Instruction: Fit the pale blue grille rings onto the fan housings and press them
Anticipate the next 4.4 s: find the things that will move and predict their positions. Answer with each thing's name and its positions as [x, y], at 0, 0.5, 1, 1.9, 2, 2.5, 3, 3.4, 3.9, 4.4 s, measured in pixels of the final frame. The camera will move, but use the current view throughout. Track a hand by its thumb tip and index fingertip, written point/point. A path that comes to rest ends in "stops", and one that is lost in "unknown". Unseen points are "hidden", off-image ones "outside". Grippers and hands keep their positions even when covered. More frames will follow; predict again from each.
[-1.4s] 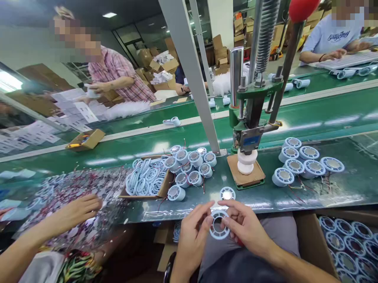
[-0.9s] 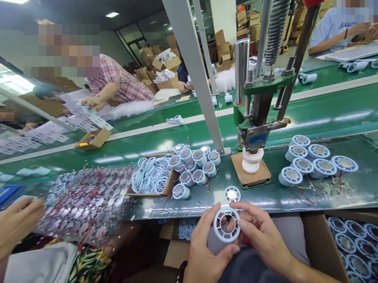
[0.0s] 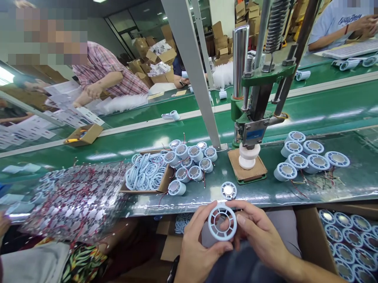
pale blue grille ring: [223, 222] [222, 225] [222, 224] [222, 223] [222, 224] [207, 230] hidden hidden hidden hidden
pale blue grille ring: hidden hidden hidden hidden hidden hidden hidden hidden [126, 176] [218, 203]
left hand: [233, 245]/[217, 203] [236, 253]/[221, 205] [236, 246]/[219, 206] [239, 245]/[219, 207] [237, 243]/[219, 206] [212, 239]/[205, 219] [163, 210]/[160, 211] [134, 184]/[132, 184] [128, 174]/[128, 177] [209, 204]/[209, 195]
right hand: [236, 215]/[225, 205] [235, 217]/[224, 207] [227, 240]/[220, 207] [233, 228]/[220, 204] [230, 239]/[220, 204] [227, 205]/[221, 199] [234, 183]/[231, 180] [236, 181]/[237, 184] [241, 177]/[242, 176] [220, 205]/[217, 193]

